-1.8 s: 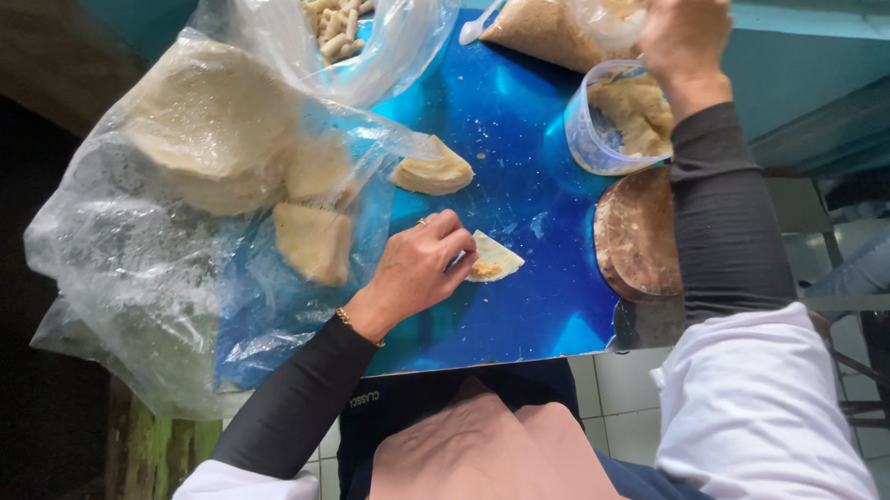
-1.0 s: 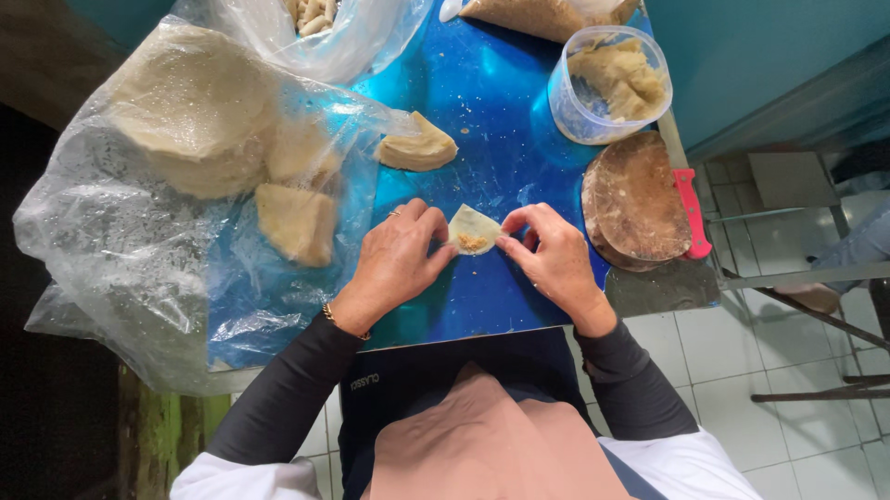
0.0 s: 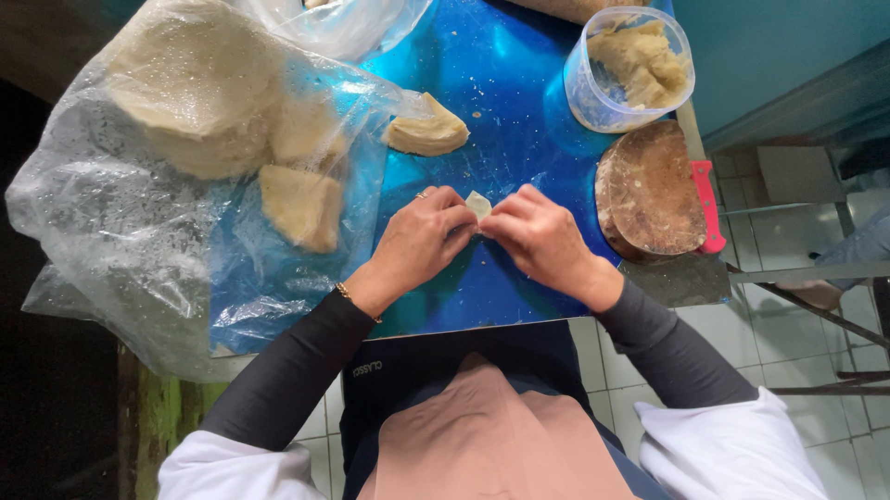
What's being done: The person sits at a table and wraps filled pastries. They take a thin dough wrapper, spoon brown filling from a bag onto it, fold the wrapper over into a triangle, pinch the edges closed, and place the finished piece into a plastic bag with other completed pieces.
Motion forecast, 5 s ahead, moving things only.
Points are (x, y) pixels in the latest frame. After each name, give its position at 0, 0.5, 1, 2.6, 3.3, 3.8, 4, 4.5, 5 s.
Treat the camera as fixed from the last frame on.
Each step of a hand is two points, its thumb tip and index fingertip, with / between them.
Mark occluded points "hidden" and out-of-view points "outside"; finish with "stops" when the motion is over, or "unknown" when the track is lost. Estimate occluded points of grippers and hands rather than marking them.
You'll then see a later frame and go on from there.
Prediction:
thin dough wrapper with brown filling: (478, 210) (476, 210) (472, 206) (458, 145) hidden hidden hidden hidden hidden
thin triangular dough wrapper: hidden hidden hidden hidden hidden hidden hidden (428, 118) (471, 78)
left hand: (472, 231)/(469, 224) (468, 215)/(460, 209) (469, 220)/(460, 220) (425, 187)/(436, 171) (422, 193)/(424, 187) (420, 189)/(427, 166) (419, 187)/(425, 167) (427, 178)/(436, 133) (416, 184)/(423, 136)
right hand: (492, 235)/(486, 225) (485, 229)/(480, 218) (478, 212)/(483, 204) (467, 147)/(461, 123) (425, 131)/(429, 111) (428, 124)/(439, 115) (429, 127)/(438, 113) (435, 116)/(438, 105) (494, 59)/(485, 63)

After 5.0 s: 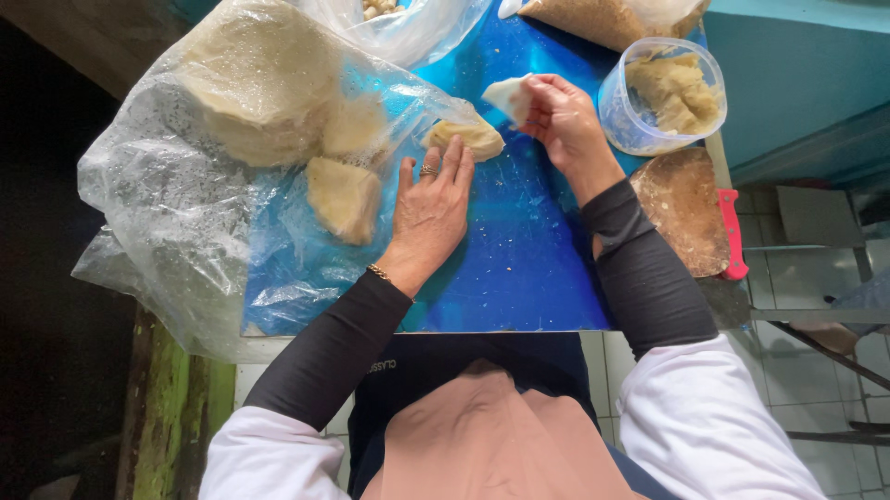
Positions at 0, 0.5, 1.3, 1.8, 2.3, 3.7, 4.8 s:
thin triangular dough wrapper: (509, 97) (510, 222) stops
left hand: (451, 190)/(463, 146) (480, 222)/(486, 213) (476, 226)/(484, 216) (476, 233)/(488, 222) (475, 235)/(489, 227) (472, 221)/(495, 201) (471, 215)/(495, 196)
right hand: (536, 80)/(527, 83) (531, 257)/(513, 227) (671, 128)/(653, 109) (551, 222)/(505, 200) (566, 203)/(520, 179) outside outside

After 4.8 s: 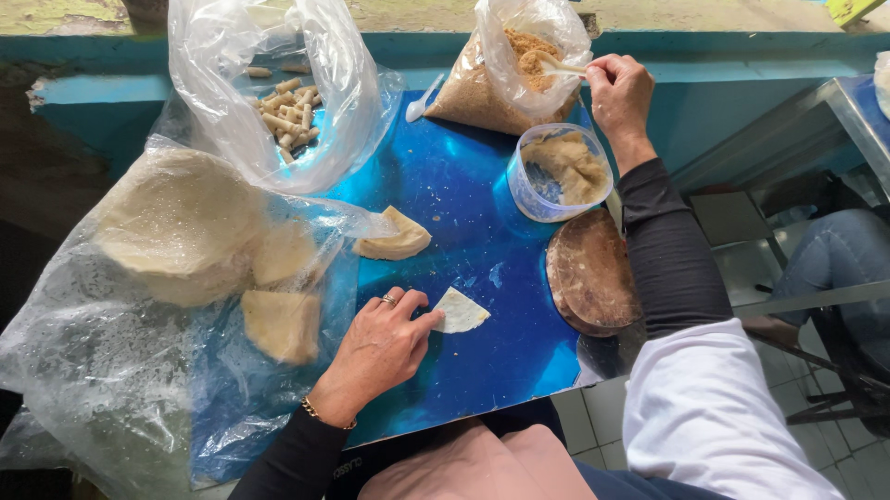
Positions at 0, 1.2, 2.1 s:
small white plastic spoon: (565, 68) (565, 74) (545, 77)
right hand: (591, 67)/(589, 70) (595, 70)/(593, 75) (568, 63)/(561, 70)

